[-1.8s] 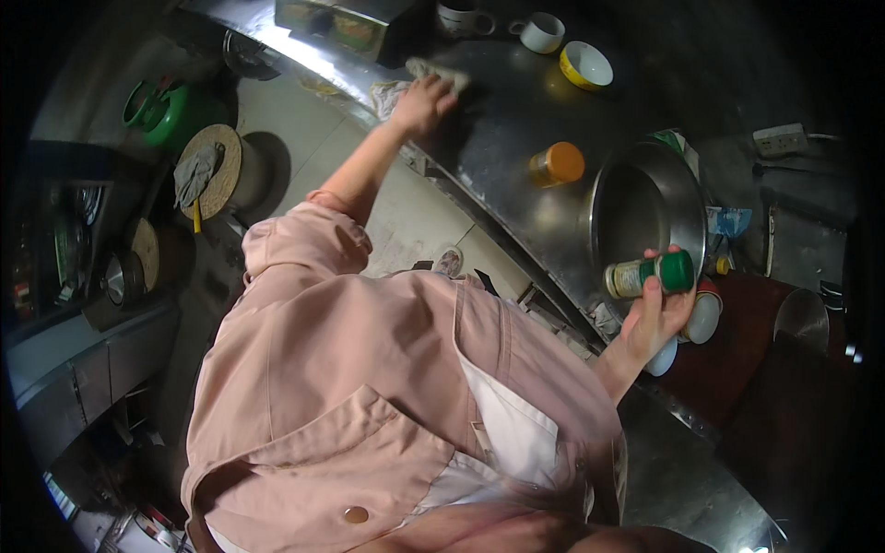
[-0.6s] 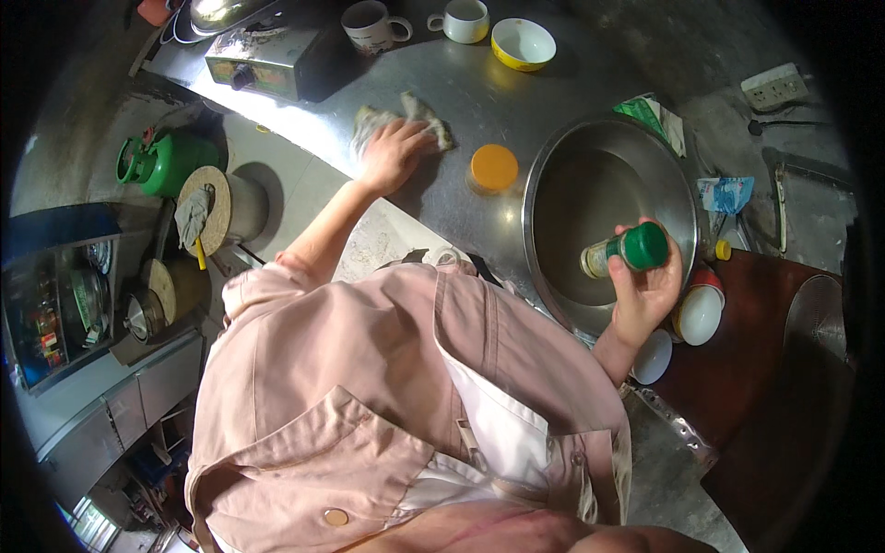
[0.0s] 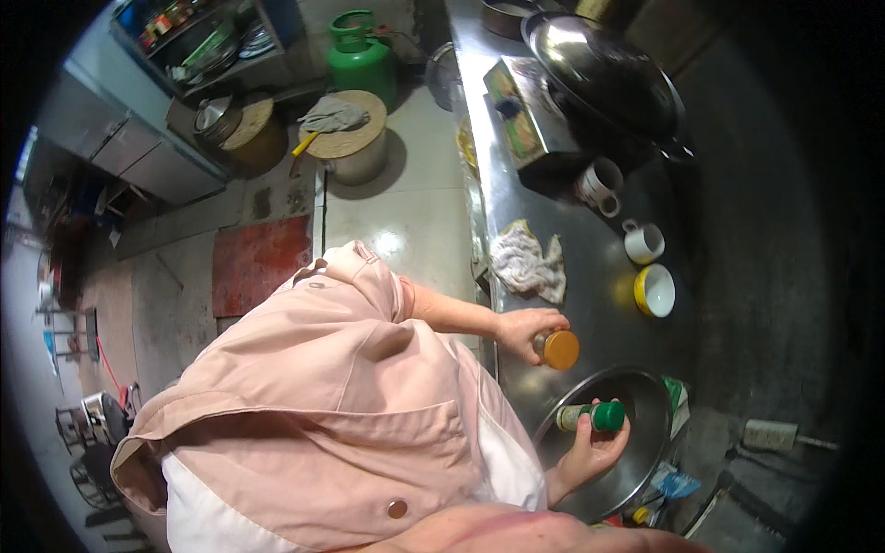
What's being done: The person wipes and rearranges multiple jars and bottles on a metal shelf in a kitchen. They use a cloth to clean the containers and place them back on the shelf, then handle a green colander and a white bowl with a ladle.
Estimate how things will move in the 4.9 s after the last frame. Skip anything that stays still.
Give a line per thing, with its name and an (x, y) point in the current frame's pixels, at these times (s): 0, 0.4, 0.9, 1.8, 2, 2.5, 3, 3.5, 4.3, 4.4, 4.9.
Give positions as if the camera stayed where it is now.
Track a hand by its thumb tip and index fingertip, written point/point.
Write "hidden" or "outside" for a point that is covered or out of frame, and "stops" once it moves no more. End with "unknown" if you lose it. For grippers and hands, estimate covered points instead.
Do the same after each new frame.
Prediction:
jar with orange lid: (556, 347) (444, 269) (230, 200) (163, 150) (156, 157) (125, 182) (120, 165) (136, 59) (149, 36) stops
spice bottle with green cap: (590, 418) (510, 341) (319, 196) (238, 85) (221, 90) (185, 97) (160, 103) (204, 51) (190, 40) (180, 36) (158, 23)
left hand: (536, 360)/(566, 329) (415, 289)/(433, 236) (221, 217)/(211, 186) (157, 141)/(153, 139) (151, 145)/(146, 146) (120, 173)/(115, 175) (114, 155)/(111, 157) (131, 56)/(127, 57) (137, 46)/(135, 45) (137, 55)/(134, 54) (126, 106)/(125, 104)
right hand: (582, 420)/(618, 407) (482, 341)/(526, 320) (274, 202)/(292, 162) (207, 92)/(212, 73) (193, 96)/(196, 78) (163, 105)/(166, 92) (142, 109)/(144, 98) (185, 55)/(191, 44) (172, 46)/(179, 35) (162, 43)/(169, 30) (144, 31)/(149, 23)

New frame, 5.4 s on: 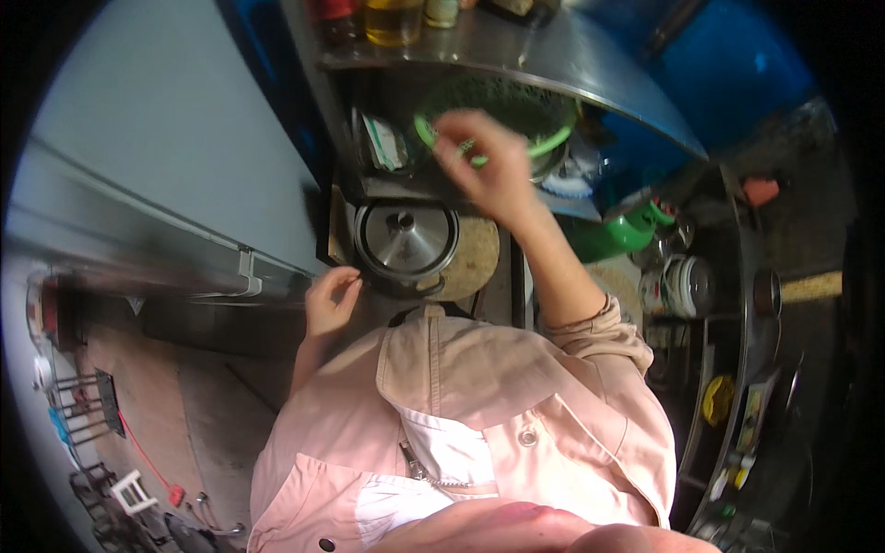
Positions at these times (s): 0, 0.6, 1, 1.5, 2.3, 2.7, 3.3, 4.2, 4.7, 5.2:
green colander nested in a steel basin: (501, 122) (501, 122) (494, 131) (495, 133) (501, 146) (578, 262) (596, 362) (612, 419) (607, 420) (600, 469)
white bowl with a ladle: hidden hidden hidden hidden hidden (484, 151) (484, 151) (482, 152) (498, 207) (540, 273)
left hand: (356, 281)/(352, 271) (474, 258)/(475, 239) (475, 149)/(474, 179) (490, 182)/(488, 190) (477, 192)/(484, 190) (508, 268)/(518, 274) (541, 320)/(551, 300) (473, 179)/(473, 176) (468, 236)/(472, 232) (499, 283)/(505, 281)
right hand: (447, 151)/(447, 129) (538, 370)/(541, 360) (551, 423)/(557, 413) (561, 466)/(567, 457) (554, 430)/(560, 423) (586, 378)/(591, 365) (569, 413)/(560, 402) (569, 455)/(563, 445) (568, 464)/(562, 454) (569, 486)/(564, 478)

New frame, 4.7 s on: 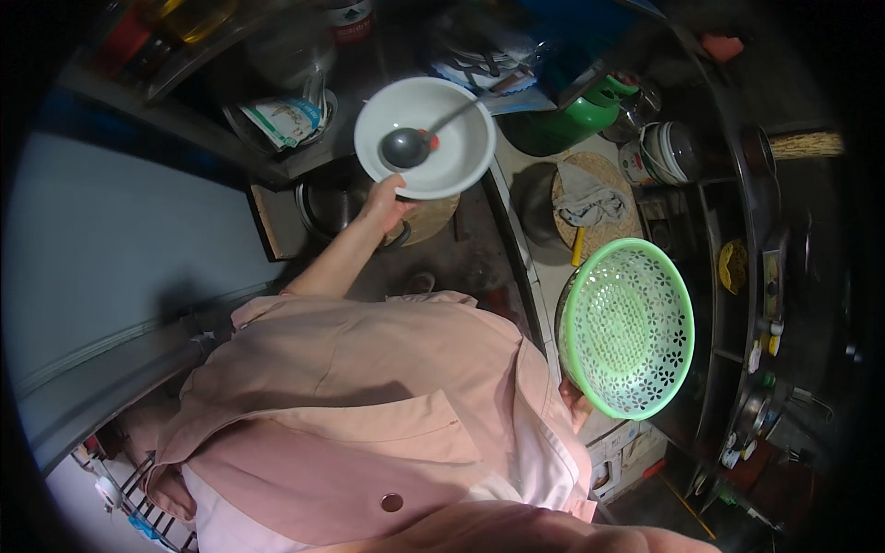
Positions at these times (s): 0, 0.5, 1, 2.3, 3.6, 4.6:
green colander nested in a steel basin: (626, 329) (631, 383) (644, 427) (680, 471) (697, 476) (707, 491)
white bowl with a ladle: (425, 137) (500, 198) (597, 274) (750, 376) (763, 334) (763, 334)
left hand: (404, 181)/(410, 172) (460, 220)/(467, 214) (561, 279)/(558, 278) (748, 370)/(745, 371) (737, 419)/(734, 416) (716, 479)/(715, 483)
right hand: (596, 387)/(588, 376) (604, 407)/(597, 397) (614, 448)/(612, 434) (668, 473)/(667, 467) (689, 480)/(689, 477) (696, 495)/(692, 494)

